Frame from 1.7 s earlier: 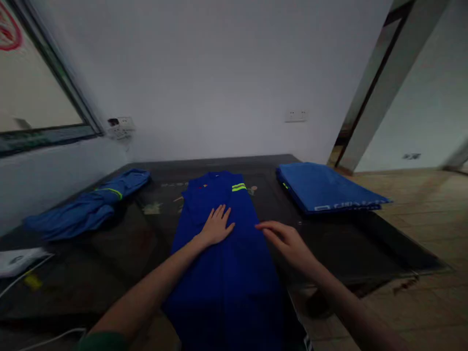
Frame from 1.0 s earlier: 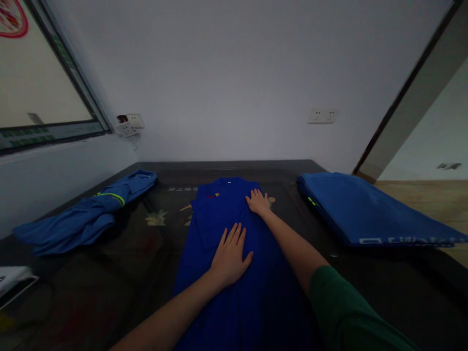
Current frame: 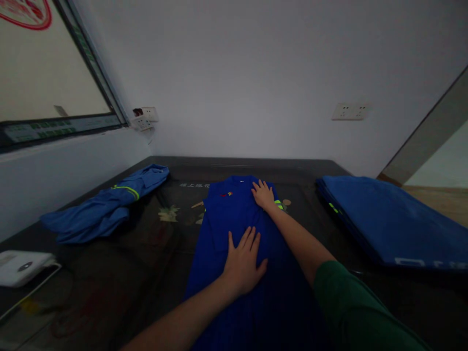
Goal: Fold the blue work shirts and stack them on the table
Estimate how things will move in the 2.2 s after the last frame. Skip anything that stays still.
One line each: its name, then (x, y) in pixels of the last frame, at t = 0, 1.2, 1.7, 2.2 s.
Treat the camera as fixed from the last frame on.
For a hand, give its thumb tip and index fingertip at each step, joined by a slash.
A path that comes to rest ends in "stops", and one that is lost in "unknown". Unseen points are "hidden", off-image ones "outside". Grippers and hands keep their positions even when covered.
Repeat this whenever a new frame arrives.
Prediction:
dark royal blue work shirt: (245, 249) (250, 286) (255, 315) (259, 334)
left hand: (268, 260)/(262, 234) outside unknown
right hand: (253, 189)/(254, 183) outside outside outside

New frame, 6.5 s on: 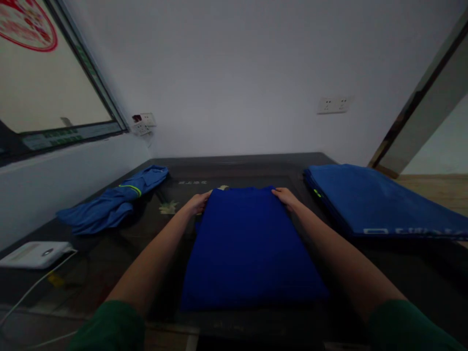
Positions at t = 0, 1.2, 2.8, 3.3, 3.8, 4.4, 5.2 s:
dark royal blue work shirt: (249, 244) (246, 237) (247, 236) (248, 238) (247, 236) (249, 240) (246, 228)
right hand: (271, 192)/(268, 194) (264, 184)/(265, 180) (263, 175)/(260, 180) (267, 180)/(267, 178) (263, 178)/(265, 171) (262, 189)/(265, 183) (314, 247)/(304, 231)

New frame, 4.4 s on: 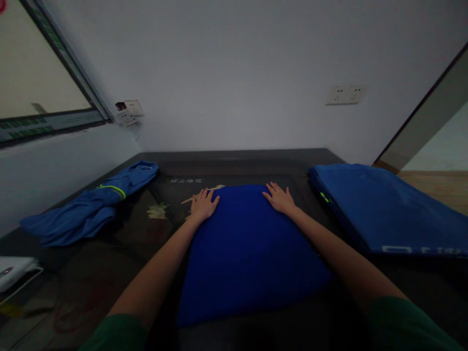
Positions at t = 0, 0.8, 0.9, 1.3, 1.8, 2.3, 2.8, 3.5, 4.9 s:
dark royal blue work shirt: (247, 249) (244, 241) (248, 249) (245, 238) (246, 234) (244, 239) (245, 241) (247, 243) (242, 244)
left hand: (219, 195)/(213, 189) (288, 215)/(280, 202) unknown
right hand: (263, 192)/(266, 184) (331, 280)/(314, 250) (331, 287)/(315, 256) (355, 300)/(341, 263) (253, 245)/(254, 228) (288, 250)/(289, 229) (263, 279)/(258, 247) (252, 299)/(247, 257) (282, 198)/(278, 196)

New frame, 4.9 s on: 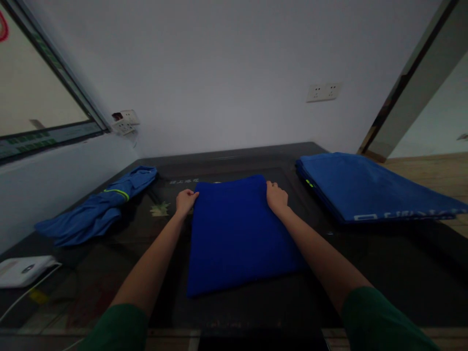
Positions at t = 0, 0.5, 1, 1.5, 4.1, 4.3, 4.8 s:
dark royal blue work shirt: (240, 232) (242, 236) (242, 238) (239, 237) (362, 197) (359, 194) (369, 185)
left hand: (198, 193)/(195, 197) (217, 194)/(215, 187) (201, 193)/(196, 188) (205, 186)/(202, 190) (316, 172)/(312, 163) (334, 183)/(335, 173) (208, 190)/(210, 179)
right hand: (271, 188)/(269, 186) (253, 188)/(254, 180) (260, 186)/(261, 179) (290, 210)/(287, 202) (425, 178)/(417, 177) (393, 176)/(392, 167) (351, 192)/(341, 182)

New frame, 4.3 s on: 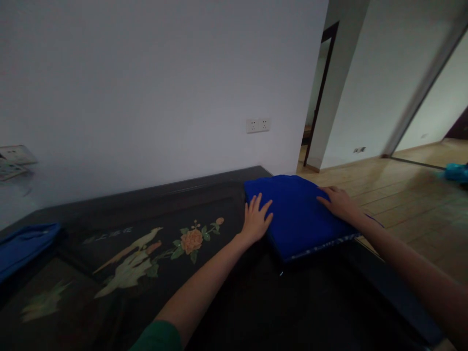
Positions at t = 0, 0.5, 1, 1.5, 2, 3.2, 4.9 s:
dark royal blue work shirt: (301, 213) (306, 205) (299, 201) stops
light blue work shirt with reflective chest stripe: (23, 249) (23, 249) outside outside hidden outside hidden
left hand: (272, 216)/(272, 204) (129, 252)/(134, 235) outside (22, 347)/(38, 330) outside (144, 293)/(147, 290) unknown
right hand: (316, 200)/(315, 191) (287, 224)/(279, 212) (217, 349)/(200, 338) (212, 350)/(200, 338) outside/(210, 313) (193, 300)/(193, 280) (236, 324)/(227, 309)

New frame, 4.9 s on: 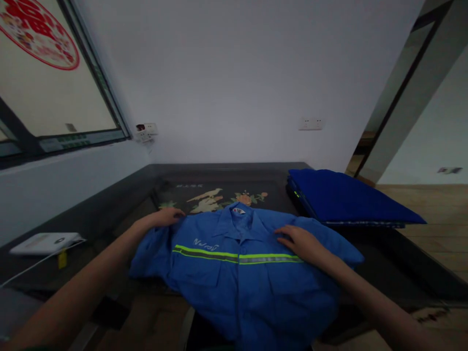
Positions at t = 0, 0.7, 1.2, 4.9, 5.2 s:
light blue work shirt with reflective chest stripe: (241, 273) (241, 272) (243, 271) (226, 130) (234, 165)
right hand: (280, 237)/(273, 231) (270, 226)/(267, 222) (277, 206)/(276, 207) unknown

